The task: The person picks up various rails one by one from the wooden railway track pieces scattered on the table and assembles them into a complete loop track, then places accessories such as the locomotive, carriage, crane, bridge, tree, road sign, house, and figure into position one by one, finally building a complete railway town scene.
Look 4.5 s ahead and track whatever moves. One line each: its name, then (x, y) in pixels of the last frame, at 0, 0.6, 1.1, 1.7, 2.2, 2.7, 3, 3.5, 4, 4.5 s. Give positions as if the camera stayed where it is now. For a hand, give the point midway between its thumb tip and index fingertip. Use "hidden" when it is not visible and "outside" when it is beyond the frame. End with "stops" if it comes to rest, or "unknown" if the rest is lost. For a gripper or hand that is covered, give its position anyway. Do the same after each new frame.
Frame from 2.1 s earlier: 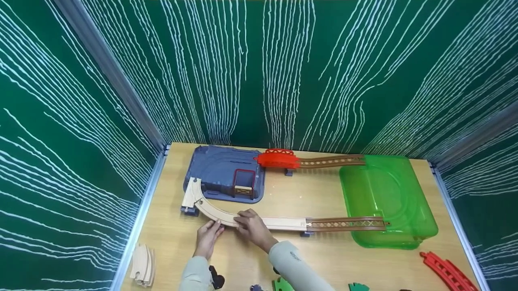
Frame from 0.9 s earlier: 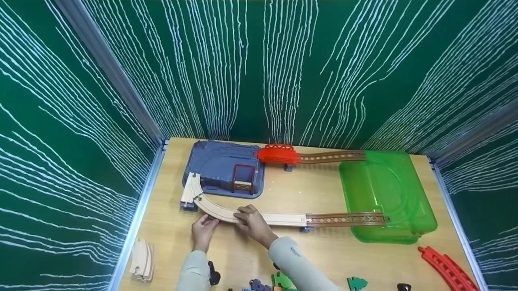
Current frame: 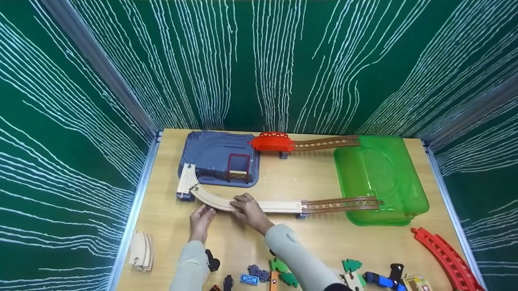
left hand: (220, 205) (219, 201) (224, 198) (224, 197) (223, 197) (219, 193) (212, 186) (208, 184) stops

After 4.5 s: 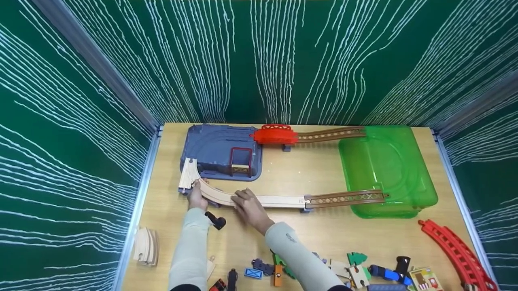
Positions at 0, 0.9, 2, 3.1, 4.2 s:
left hand: (210, 177) (207, 177) (188, 173) (192, 180) (193, 179)

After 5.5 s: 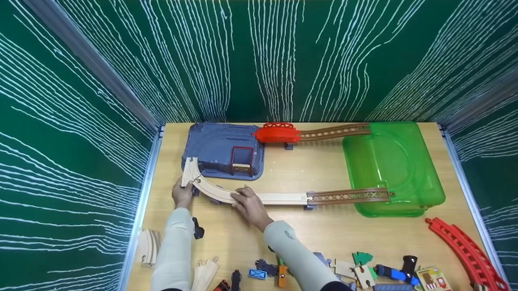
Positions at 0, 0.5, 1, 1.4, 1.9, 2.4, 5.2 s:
left hand: (200, 176) (204, 178) (194, 174) (213, 192) (224, 237) (250, 256) (246, 261)
right hand: (242, 197) (240, 198) (242, 196) (278, 196) (351, 222) (483, 258) unknown

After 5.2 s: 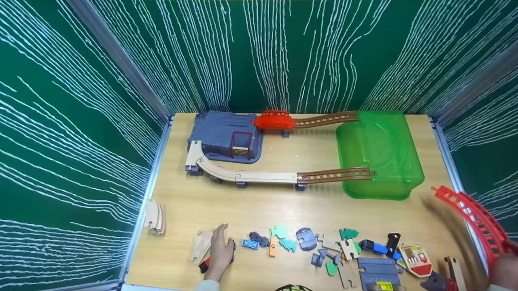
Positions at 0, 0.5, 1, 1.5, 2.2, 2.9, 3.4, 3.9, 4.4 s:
red curved ramp track: hidden hidden (449, 162) (339, 160) (277, 191) (244, 186) (232, 201) (204, 210) (198, 208)
left hand: (240, 229) (243, 224) (243, 220) (250, 199) (294, 185) (259, 185) (245, 202) (205, 194) (196, 183)

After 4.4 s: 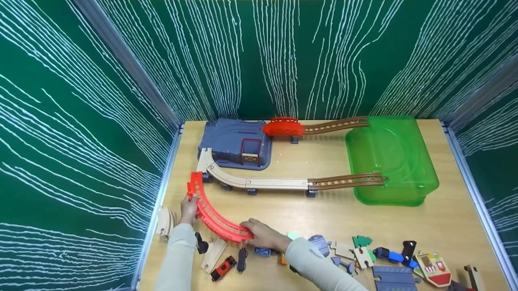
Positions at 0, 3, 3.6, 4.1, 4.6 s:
right hand: (253, 232) (255, 233) (264, 223) (303, 207) (376, 224)

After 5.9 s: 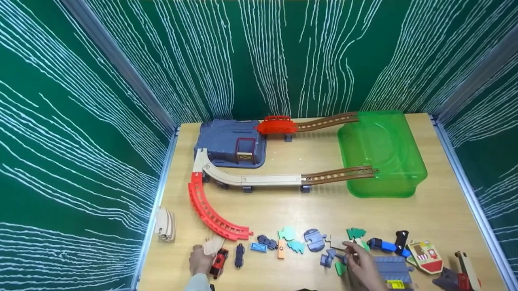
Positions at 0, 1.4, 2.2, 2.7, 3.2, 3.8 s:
wooden Y-shaped switch track: (212, 247) (226, 212) (273, 199) (262, 204) (254, 217) (273, 216)
left hand: (219, 249) (233, 208) (282, 198) (270, 195) (255, 210) (266, 217)
right hand: (354, 247) (326, 216) (297, 195) (287, 206) (277, 215) (285, 214)

